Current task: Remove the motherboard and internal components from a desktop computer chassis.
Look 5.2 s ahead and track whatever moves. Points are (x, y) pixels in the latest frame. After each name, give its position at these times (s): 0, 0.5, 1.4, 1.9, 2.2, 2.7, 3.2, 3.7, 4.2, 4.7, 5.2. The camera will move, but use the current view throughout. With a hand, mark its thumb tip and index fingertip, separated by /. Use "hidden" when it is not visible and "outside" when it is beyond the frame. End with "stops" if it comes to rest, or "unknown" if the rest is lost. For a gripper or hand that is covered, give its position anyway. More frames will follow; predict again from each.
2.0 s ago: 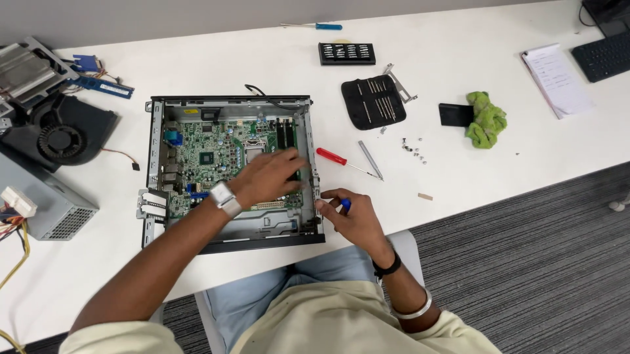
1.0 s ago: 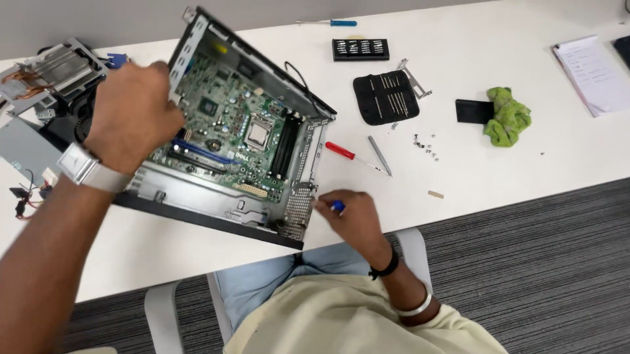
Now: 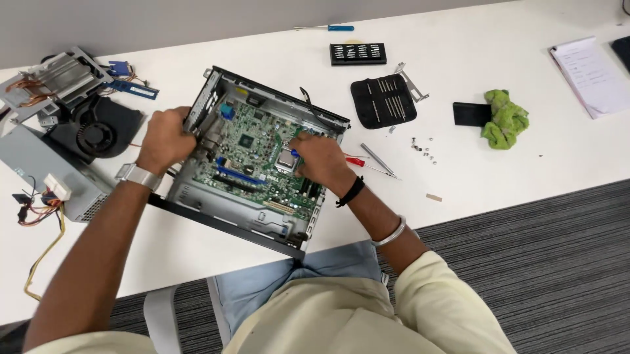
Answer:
open computer chassis: (252, 162) (257, 166) (261, 165) (260, 164) (260, 166) (250, 164) (250, 164) (250, 164) (218, 168) (199, 157) (198, 157)
green motherboard: (263, 159) (268, 161) (264, 157) (263, 157) (265, 159) (265, 155) (266, 149) (259, 158) (234, 146) (205, 131) (209, 138)
large blue-handled screwdriver: (295, 153) (296, 154) (304, 139) (304, 136) (334, 139) (380, 167) (371, 164) (380, 180) (312, 195) (266, 164) (283, 174)
left hand: (184, 134)/(193, 119) (223, 145)/(204, 114) (208, 150)/(206, 142) (206, 150)/(204, 146) (211, 154)/(210, 143) (286, 210)/(297, 183) (307, 195)/(312, 161) (294, 185)/(303, 176) (220, 182)/(234, 174) (181, 145)/(190, 140) (208, 163)/(216, 159)
right hand: (299, 177)/(295, 150) (300, 175)/(296, 152) (313, 146)/(312, 133) (320, 147)/(313, 132) (322, 131)/(311, 119) (373, 146)/(355, 153) (360, 144)/(345, 151) (366, 160)/(354, 165) (293, 226)/(279, 182) (266, 164)/(239, 160) (290, 174)/(260, 169)

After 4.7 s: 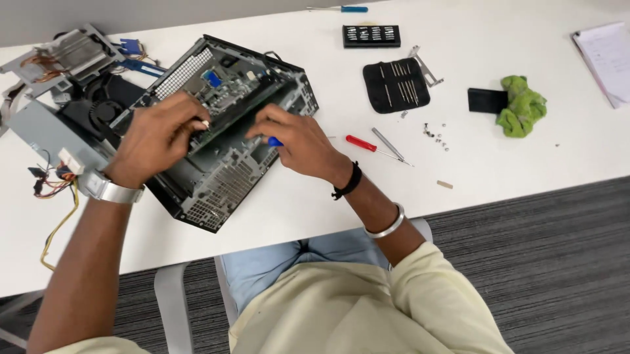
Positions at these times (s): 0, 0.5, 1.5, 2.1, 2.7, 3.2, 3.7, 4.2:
open computer chassis: (212, 133) (210, 133) (231, 132) (248, 134) (276, 149) (263, 128) (221, 69) (217, 72)
green motherboard: (217, 106) (226, 115) (288, 152) (416, 94) (458, 103) (435, 100) (438, 100) (434, 94)
large blue-handled screwdriver: (278, 142) (295, 153) (356, 149) (499, 139) (488, 162) (475, 157) (484, 156) (391, 130)
left hand: (193, 122)/(202, 117) (219, 141)/(228, 137) (313, 185)/(320, 176) (178, 113)/(154, 91) (216, 152)/(184, 110) (184, 105)/(177, 86) (201, 20)/(200, 6) (197, 16)/(195, 11)
right hand: (278, 142)/(251, 137) (301, 153)/(271, 147) (329, 139)/(331, 141) (487, 117)/(486, 110) (496, 132)/(499, 138) (461, 134)/(463, 142) (465, 135)/(470, 147) (370, 120)/(379, 119)

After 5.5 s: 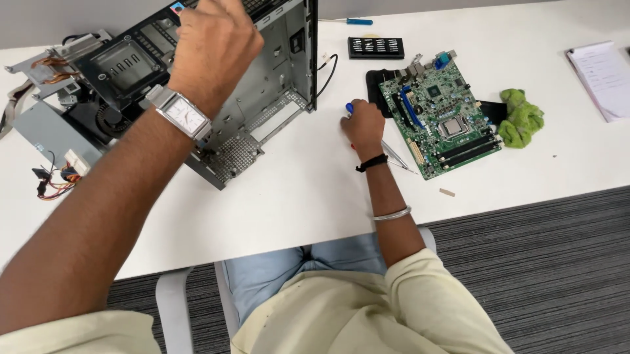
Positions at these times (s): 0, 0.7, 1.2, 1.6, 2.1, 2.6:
open computer chassis: (226, 84) (250, 125) (275, 151) stops
large blue-handled screwdriver: (351, 109) (332, 132) (347, 141) (267, 133) (251, 131) (255, 130)
left hand: (191, 30)/(202, 36) (181, 99)/(165, 91) (215, 140)/(202, 141) (218, 153)/(189, 123) (212, 152)/(198, 138) (220, 158)/(203, 110)
right hand: (345, 120)/(351, 114) (324, 142)/(334, 144) (336, 140)/(354, 150) (243, 126)/(237, 116) (229, 119)/(220, 109) (230, 128)/(222, 107)

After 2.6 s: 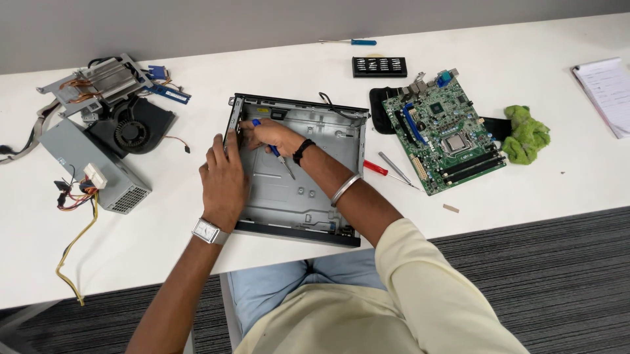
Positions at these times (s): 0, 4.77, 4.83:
large blue-handled screwdriver: (273, 148) (544, 271) (545, 303)
right hand: (249, 146)/(240, 126) outside/(589, 225) (571, 270)/(534, 236)

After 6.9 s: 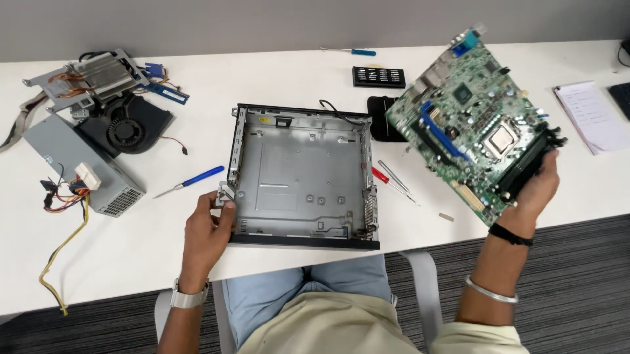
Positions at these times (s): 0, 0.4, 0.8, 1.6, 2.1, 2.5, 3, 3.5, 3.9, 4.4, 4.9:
open computer chassis: (302, 175) (306, 186) (307, 187) (304, 185) stops
green motherboard: (474, 128) (338, 176) (315, 184) (298, 175) (301, 175) (297, 174) (295, 173) (297, 174) (294, 176) stops
black chassis cable: (333, 109) (333, 109) (333, 109) (333, 109) (333, 109) (333, 109) (341, 105) (339, 111) (323, 109) (309, 123) (353, 96)
left hand: (231, 201)/(222, 195) (237, 193)/(223, 181) (233, 195)/(225, 182) (227, 196)/(224, 181) (226, 196)/(224, 182) (226, 197)/(225, 185) (228, 197)/(224, 180) (311, 218)/(308, 181) (298, 227)/(313, 181) (291, 227)/(305, 187) (289, 229)/(306, 187)
right hand: (555, 151)/(530, 138) (411, 140)/(395, 156) (374, 142)/(366, 164) (352, 141)/(351, 162) (354, 141)/(357, 163) (348, 139)/(353, 159) (338, 144)/(355, 137) (338, 152)/(357, 151) (336, 147)/(354, 165) (320, 145)/(339, 144) (346, 115)/(348, 120)

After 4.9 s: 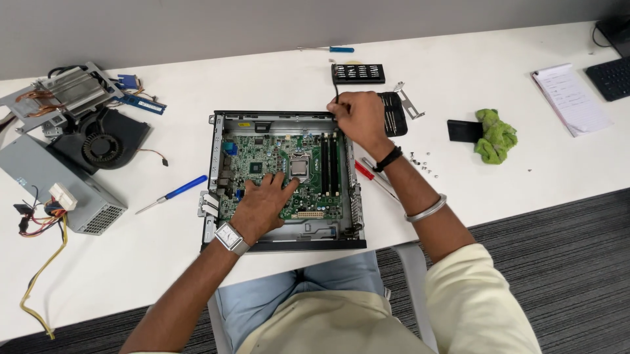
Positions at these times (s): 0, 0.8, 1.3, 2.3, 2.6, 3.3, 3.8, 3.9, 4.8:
black chassis cable: (335, 87) (355, 86) (339, 99) (313, 131) (311, 140) (296, 136) (301, 124) (306, 124) (320, 126)
left hand: (280, 225)/(294, 182) (282, 216)/(289, 180) (280, 216)/(289, 181) (281, 217)/(289, 182) (282, 217)/(286, 181) (282, 216)/(284, 182) (282, 218)/(285, 183) (282, 219)/(285, 183) (307, 132)/(307, 135)
right hand: (330, 105)/(332, 110) (339, 106)/(335, 112) (333, 115)/(331, 123) (316, 139)/(311, 139) (313, 148)/(313, 142) (287, 144)/(289, 141) (296, 119)/(306, 131) (302, 116)/(311, 134) (325, 136)/(325, 130)

